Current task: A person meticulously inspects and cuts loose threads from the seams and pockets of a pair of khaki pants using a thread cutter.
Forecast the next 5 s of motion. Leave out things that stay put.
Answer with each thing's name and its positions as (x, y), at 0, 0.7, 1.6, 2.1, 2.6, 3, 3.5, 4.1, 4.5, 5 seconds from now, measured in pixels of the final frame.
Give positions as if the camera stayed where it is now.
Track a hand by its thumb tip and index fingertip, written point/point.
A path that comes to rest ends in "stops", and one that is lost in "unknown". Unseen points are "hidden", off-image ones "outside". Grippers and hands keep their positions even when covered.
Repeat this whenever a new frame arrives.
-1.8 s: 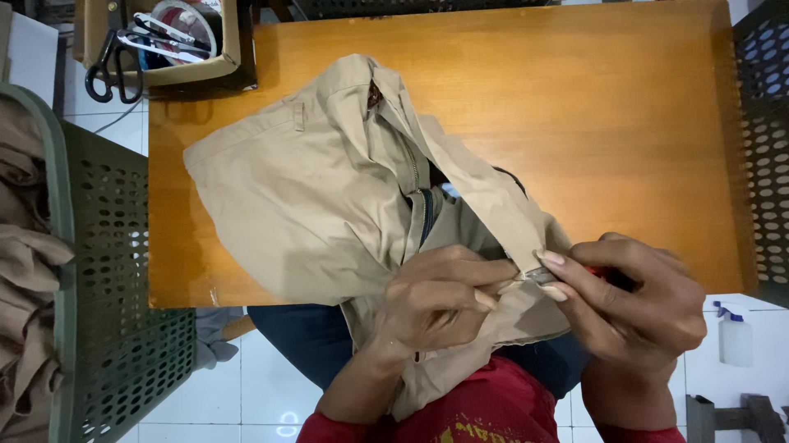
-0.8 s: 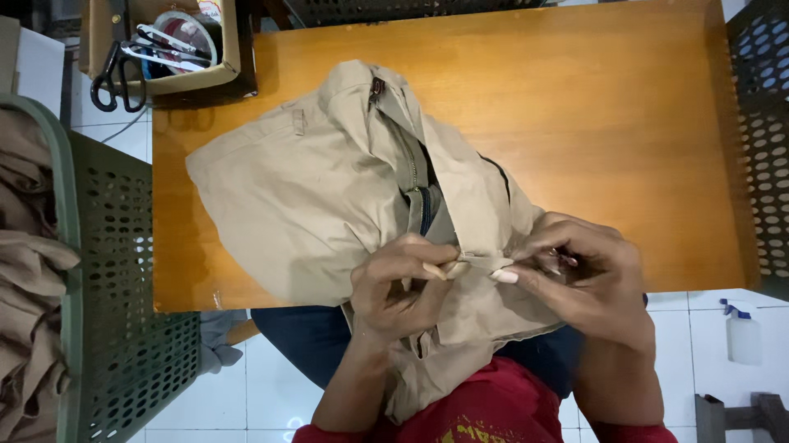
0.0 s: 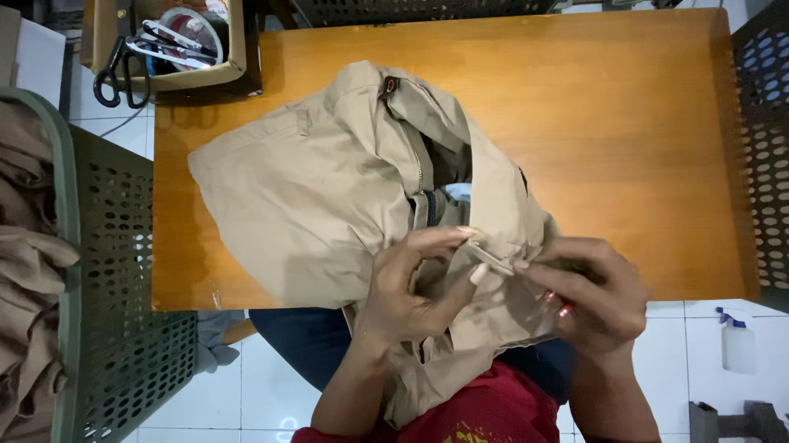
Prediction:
red thread cutter: (558, 305) (569, 277) (568, 252) (575, 276) (580, 275) (566, 280) (562, 281) (579, 258) (575, 235) (561, 227)
left hand: (482, 273)/(464, 231) (483, 249)/(485, 215) (483, 266)/(486, 253) (512, 271)/(512, 265) (521, 280)/(524, 266) (521, 272)/(528, 260) (513, 273)/(525, 254) (509, 249)/(521, 233) (495, 225)/(501, 219) (506, 242)/(505, 230)
right hand: (518, 276)/(524, 268) (521, 244)/(533, 243) (507, 241)/(508, 246) (557, 276)/(558, 247) (556, 281)/(556, 257) (563, 283)/(568, 260) (562, 275)/(560, 259) (537, 246)/(551, 224) (539, 212)/(542, 229) (524, 219)/(533, 244)

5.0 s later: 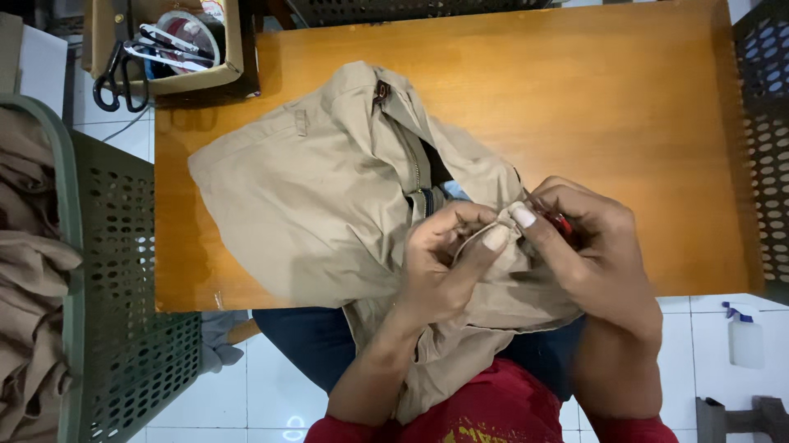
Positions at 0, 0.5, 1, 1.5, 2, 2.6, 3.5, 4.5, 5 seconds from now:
red thread cutter: (556, 220) (567, 250) (547, 262) (542, 269) (541, 266) stops
left hand: (500, 236)/(499, 224) (513, 246)/(513, 240) (514, 267)/(515, 259) (510, 274)/(512, 264) (511, 271)/(514, 264) (510, 274)/(517, 259) (515, 268)/(514, 261) (514, 266)/(514, 262) (515, 265)/(517, 256)
right hand: (518, 213)/(528, 238) (563, 252)/(557, 222) (549, 265)/(536, 243) (546, 271)/(534, 248) (546, 269)/(534, 247) (542, 264)/(530, 250) (549, 272)/(533, 247) (544, 266)/(533, 247) (541, 263)/(530, 244)

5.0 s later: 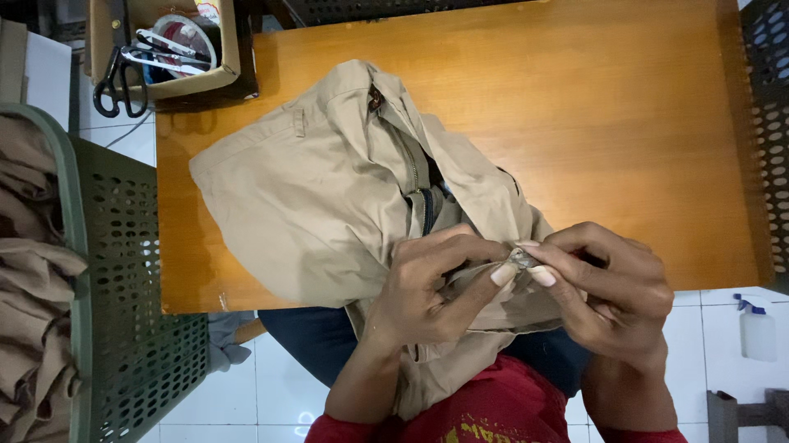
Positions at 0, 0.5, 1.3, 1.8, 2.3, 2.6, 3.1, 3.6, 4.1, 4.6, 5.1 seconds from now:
red thread cutter: (536, 262) (537, 262) (569, 262) (586, 290) (564, 259) (569, 243) (577, 256) (560, 276) (561, 272) (596, 293) (557, 255)
left hand: (510, 268)/(511, 258) (509, 267)/(511, 259) (501, 257)/(501, 250) (476, 238)/(478, 230) (481, 247)/(481, 231) (467, 230)/(467, 217) (505, 241)/(474, 195) (486, 240)/(450, 220) (499, 248)/(481, 232) (497, 279)/(481, 251) (491, 239)/(471, 213)
right hand: (538, 264)/(527, 245) (541, 265)/(525, 246) (564, 268)/(554, 245) (540, 322)/(547, 295) (502, 254)/(509, 221) (517, 225)/(521, 227) (526, 234)/(531, 230) (521, 243)/(519, 254) (508, 246)/(518, 244) (519, 272)/(523, 255) (508, 241)/(514, 230)

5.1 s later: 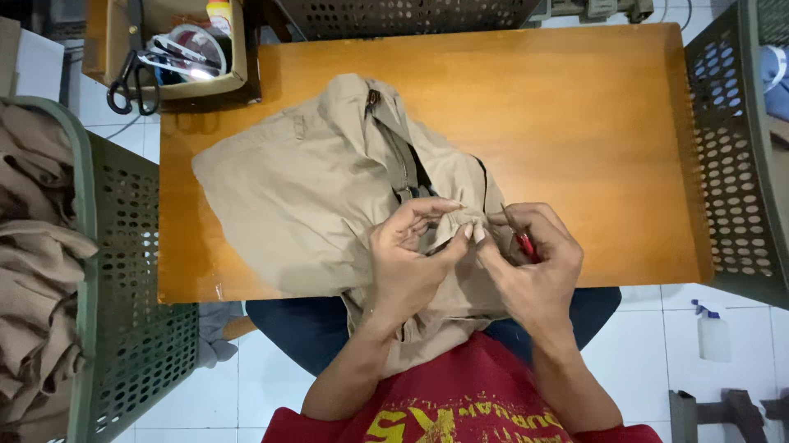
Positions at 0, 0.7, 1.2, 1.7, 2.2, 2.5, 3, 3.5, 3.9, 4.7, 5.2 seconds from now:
red thread cutter: (524, 241) (534, 268) (545, 276) (541, 279) (531, 274) (525, 271) (527, 259) (543, 258) (525, 268) (498, 283) (504, 279)
left hand: (471, 227)/(454, 204) (465, 268)/(434, 220) (472, 269)/(442, 240) (470, 269)/(442, 232) (464, 261)/(440, 231) (464, 262)/(436, 238) (463, 245)/(437, 225) (462, 239)/(439, 216) (455, 239)/(426, 206) (449, 235)/(416, 204) (456, 233)/(430, 202)
right hand: (485, 230)/(490, 219) (480, 265)/(486, 256) (492, 267)/(490, 257) (504, 257)/(490, 262) (488, 265)/(487, 260) (495, 258)/(481, 262) (513, 248)/(492, 250) (498, 249)/(505, 235) (492, 243)/(473, 243) (483, 272)/(469, 250) (493, 268)/(481, 241)

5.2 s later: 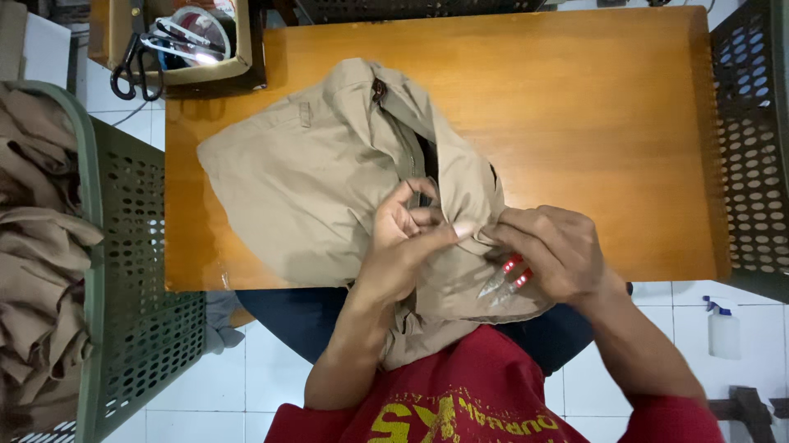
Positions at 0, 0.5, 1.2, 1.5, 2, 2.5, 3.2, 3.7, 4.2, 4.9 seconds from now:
khaki pants: (369, 199) (369, 198) (377, 194) (382, 195) (387, 190) stops
red thread cutter: (514, 274) (562, 271) (585, 263) (589, 257) (562, 246) (556, 241) (556, 240) (556, 237) (570, 266) (549, 269)
left hand: (465, 226)/(438, 193) (489, 239)/(450, 187) (503, 229)/(487, 196) (514, 236)/(493, 203) (533, 229)/(506, 214) (532, 237)/(501, 219) (531, 236)/(498, 218) (533, 240)/(501, 222) (531, 236)/(498, 214) (499, 239)/(468, 203)
right hand: (502, 263)/(490, 234) (522, 253)/(524, 231) (532, 232)/(535, 226) (545, 226)/(595, 203) (562, 245)/(571, 227) (557, 235)/(560, 220) (557, 237)/(562, 222) (557, 234)/(560, 219) (562, 238)/(568, 225) (516, 243)/(523, 243)

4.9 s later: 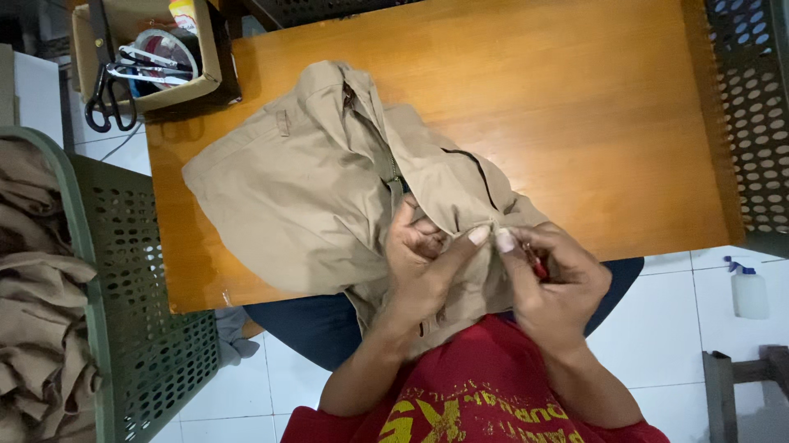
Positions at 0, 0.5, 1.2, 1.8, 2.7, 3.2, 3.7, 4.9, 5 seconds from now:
red thread cutter: (536, 263) (507, 276) (524, 243) (535, 234) (500, 274) (517, 254) (541, 237) (546, 234) (535, 243)
left hand: (480, 237)/(446, 202) (463, 239)/(428, 199) (466, 245)/(440, 207) (451, 250)/(424, 199) (460, 246)/(433, 193) (460, 246)/(433, 197) (455, 237)/(426, 188) (473, 253)/(431, 199) (472, 252)/(427, 198)
right hand: (500, 239)/(506, 238) (469, 244)/(476, 241) (483, 230)/(487, 243) (490, 222)/(491, 221) (487, 241)/(468, 231) (488, 218)/(486, 218) (495, 224)/(496, 200) (531, 257)/(513, 199) (531, 248)/(519, 209)

